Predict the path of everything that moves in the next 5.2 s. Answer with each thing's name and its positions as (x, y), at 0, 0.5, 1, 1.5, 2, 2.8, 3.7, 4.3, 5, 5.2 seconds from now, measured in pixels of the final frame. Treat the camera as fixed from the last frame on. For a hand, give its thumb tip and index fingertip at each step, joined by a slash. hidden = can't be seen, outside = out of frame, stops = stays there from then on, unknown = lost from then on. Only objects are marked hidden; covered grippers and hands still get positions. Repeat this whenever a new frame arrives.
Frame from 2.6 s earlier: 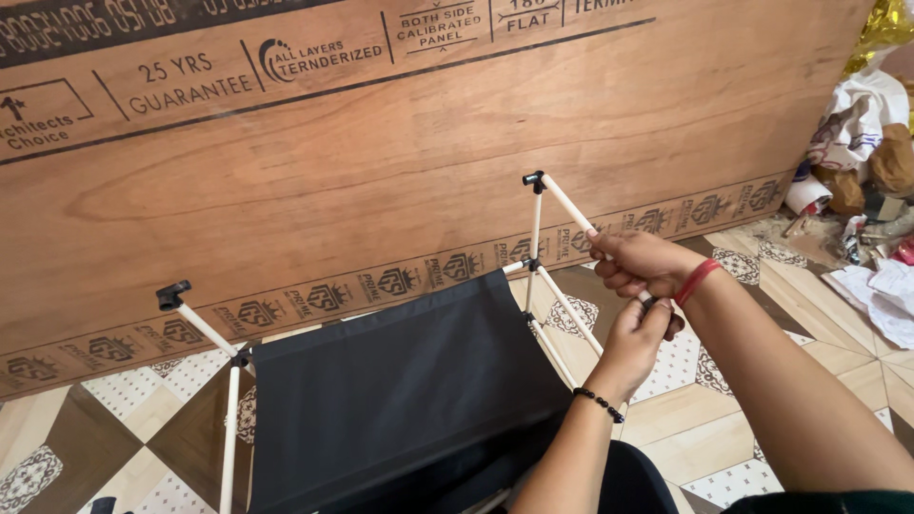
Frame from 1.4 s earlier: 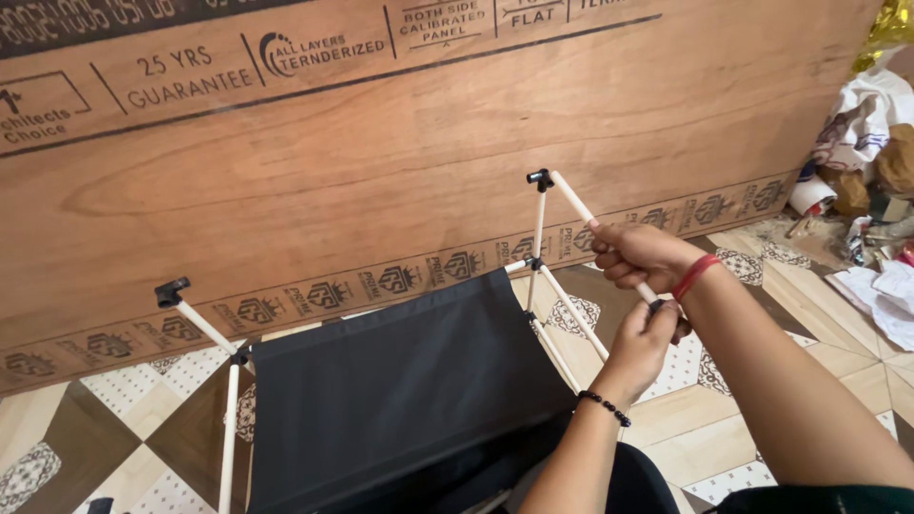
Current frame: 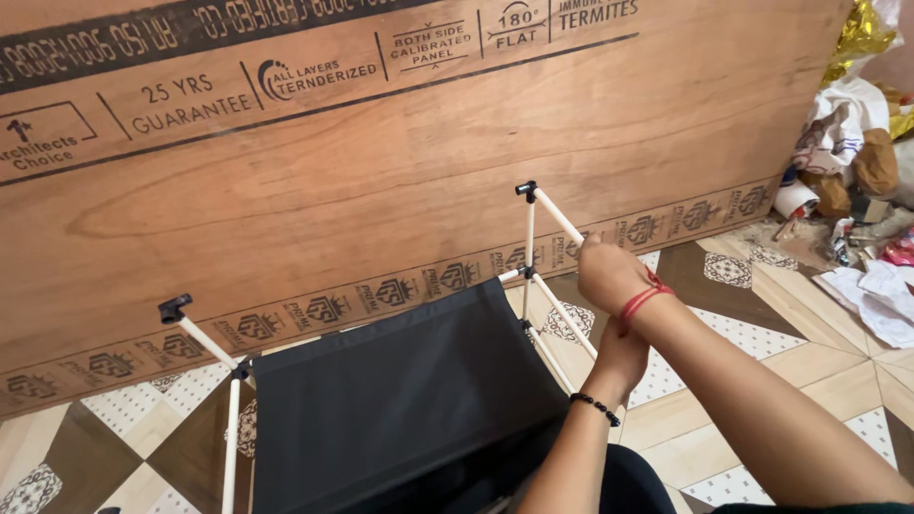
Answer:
right hand: (599, 264)/(602, 253) (579, 248)/(591, 266) (588, 258)/(600, 265) (577, 247)/(589, 261) (587, 249)/(598, 247) (580, 246)/(588, 260) (582, 240)/(587, 258) (575, 240)/(588, 264) (584, 257)/(589, 265) (582, 259)/(583, 267)

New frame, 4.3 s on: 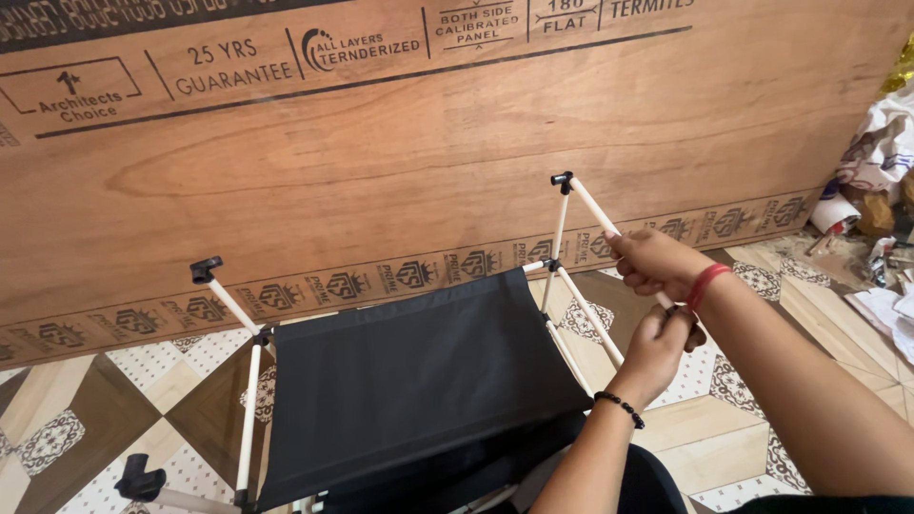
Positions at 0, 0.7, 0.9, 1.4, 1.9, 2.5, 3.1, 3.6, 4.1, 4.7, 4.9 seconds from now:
plain white rod: (620, 241) (624, 240) (618, 243) (621, 240) (620, 241) (626, 242) (625, 237) (624, 235) (620, 229) (637, 206) (611, 228)
left hand: (687, 310)/(693, 324) (685, 308)/(692, 321) (684, 308)/(691, 320) (684, 307)/(689, 322) (684, 309)/(689, 321) (686, 309)/(693, 321) (689, 308)/(693, 322) (687, 307)/(693, 322) (690, 311)/(693, 326) (691, 306)/(700, 323) (686, 339)/(686, 340)
right hand: (605, 233)/(617, 259) (614, 251)/(617, 260) (611, 254)/(612, 261) (613, 238)/(624, 253) (612, 240)/(623, 256) (613, 252)/(625, 250) (624, 234)/(624, 250) (625, 229)/(624, 248) (621, 223)/(616, 242) (639, 213)/(637, 242) (622, 250)/(617, 277)

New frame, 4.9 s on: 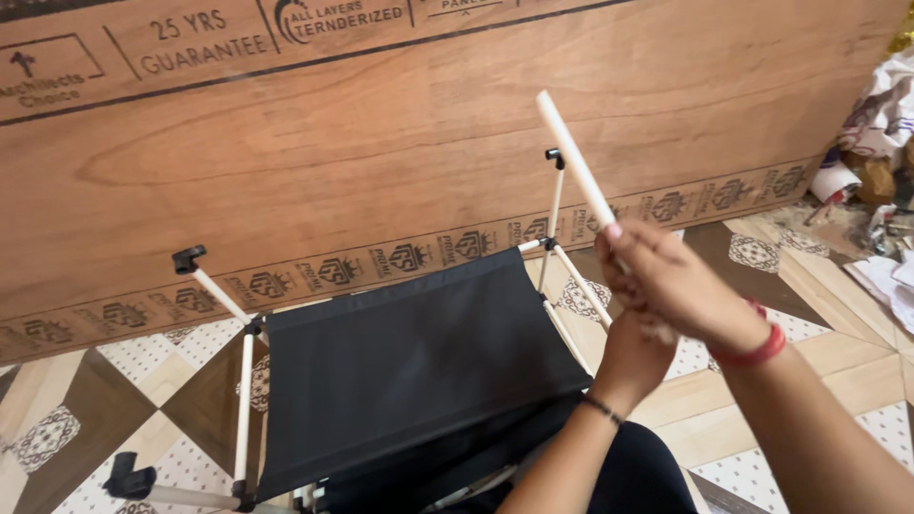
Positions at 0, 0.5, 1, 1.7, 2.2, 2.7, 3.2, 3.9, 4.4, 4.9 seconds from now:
plain white rod: (600, 208) (468, 414) (451, 481) (448, 495) hidden hidden hidden hidden hidden hidden
white rod with black corner connector: (177, 495) (177, 495) (177, 495) (177, 495) (177, 495) (156, 487) (163, 482) (182, 466) (186, 475) (178, 487)
left hand: (678, 321)/(678, 322) (371, 458)/(378, 450) (351, 479)/(347, 458) (349, 481)/(344, 460) outside (173, 487)/(168, 461) (161, 491)/(188, 465) (139, 472)/(195, 473) (185, 433)/(204, 460) (202, 435)/(201, 472)
right hand: (612, 231)/(607, 259) (488, 425)/(496, 420) (457, 486)/(449, 472) (452, 493)/(448, 490) outside outside/(80, 478) outside (231, 495)/(208, 473) outside/(241, 503) outside/(241, 504)

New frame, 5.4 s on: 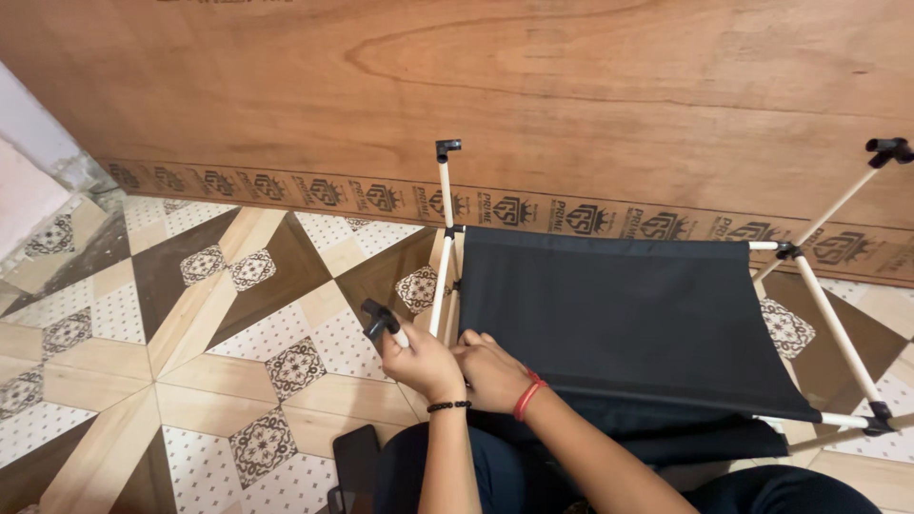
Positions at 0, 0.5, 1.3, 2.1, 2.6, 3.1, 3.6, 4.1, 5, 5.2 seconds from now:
white rod with black corner connector: (410, 347) (410, 338) (391, 328) (584, 436) (585, 453) (582, 437) hidden hidden hidden hidden
left hand: (398, 315)/(414, 320) (421, 310)/(424, 346) (393, 309)/(406, 324) (525, 424)/(532, 418) (463, 340)/(472, 334) (444, 248)/(437, 255) (457, 256)/(449, 270) (452, 252)/(450, 270) stops
right hand: (451, 391)/(454, 380) (442, 387)/(442, 374) (447, 379)/(442, 367) (577, 440)/(582, 434) (583, 460)/(575, 450) (463, 251)/(467, 245) (432, 185)/(445, 191) (431, 169)/(430, 196) (424, 183)/(439, 205) (426, 182)/(437, 200)

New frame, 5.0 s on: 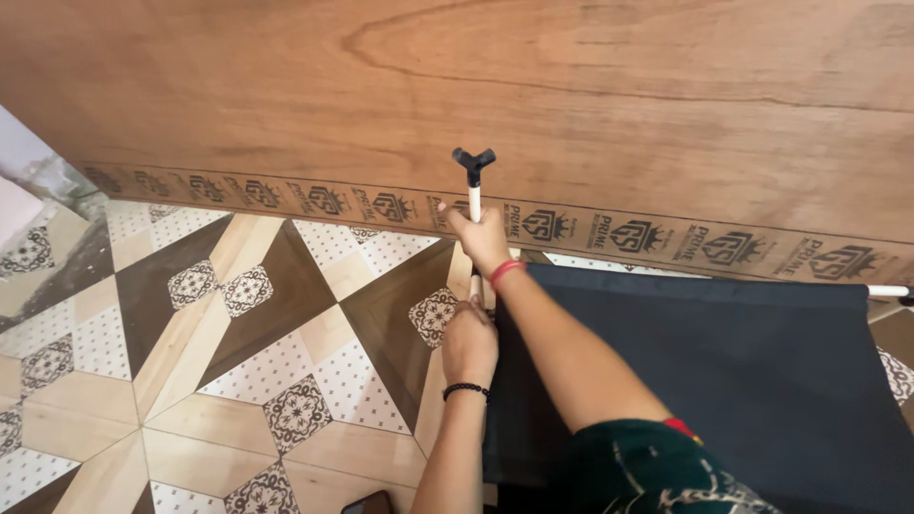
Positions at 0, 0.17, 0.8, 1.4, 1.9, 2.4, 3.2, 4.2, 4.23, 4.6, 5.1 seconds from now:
white rod with black corner connector: (476, 210) (478, 209) (481, 212) (481, 218) (477, 219) (490, 191) (517, 264) hidden hidden hidden hidden
left hand: (476, 297)/(478, 320) (478, 298)/(479, 318) (477, 295)/(480, 317) (480, 302)/(480, 320) (488, 300)/(483, 311) (475, 297)/(479, 318) (473, 296)/(476, 316) (829, 499)/(829, 475) (840, 502)/(840, 479) (882, 500)/(885, 485) outside
right hand: (446, 206)/(465, 235) (449, 206)/(463, 229) (449, 219)/(469, 241) (450, 214)/(454, 230) (445, 219)/(462, 228) (447, 205)/(467, 223) (478, 275)/(492, 299) outside outside outside outside

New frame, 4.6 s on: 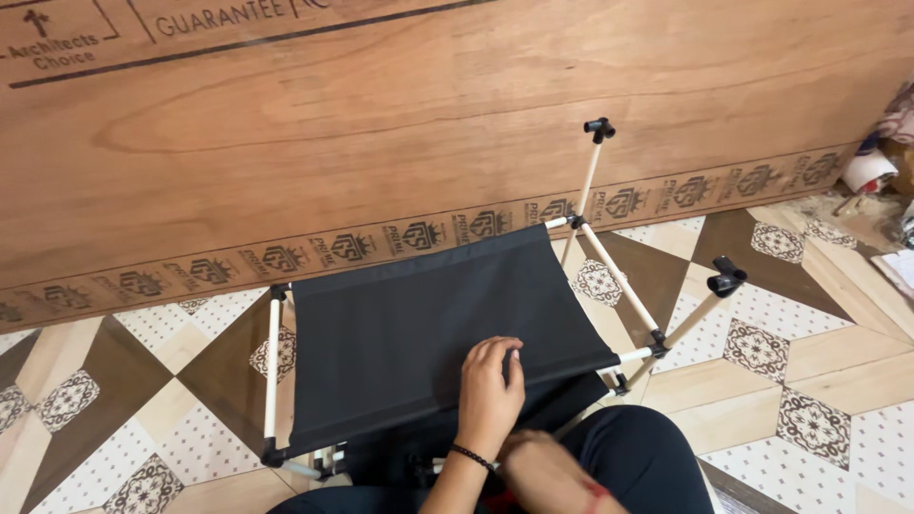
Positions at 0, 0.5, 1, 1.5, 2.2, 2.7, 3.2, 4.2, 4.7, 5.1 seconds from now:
white rod with black corner connector: (697, 311) (702, 308) (695, 303) (694, 307) (694, 304) (686, 291) (686, 293) (694, 291) (719, 264) (706, 294)
left hand: (515, 354)/(517, 344) (660, 354)/(643, 317) (656, 347)/(646, 324) (639, 350)/(638, 337) (635, 351)/(635, 328) (652, 335)/(635, 314) (651, 340)/(640, 318) (653, 341)/(638, 321) (653, 341)/(637, 319) (643, 342)/(637, 326)
right hand: (510, 473)/(507, 468) (684, 309)/(697, 311) (673, 278)/(677, 322) (658, 298)/(672, 312) (655, 295)/(667, 304) (656, 289)/(669, 316) (648, 288)/(651, 317) (658, 290)/(663, 312) (665, 262)/(680, 293) (652, 292)/(667, 321)

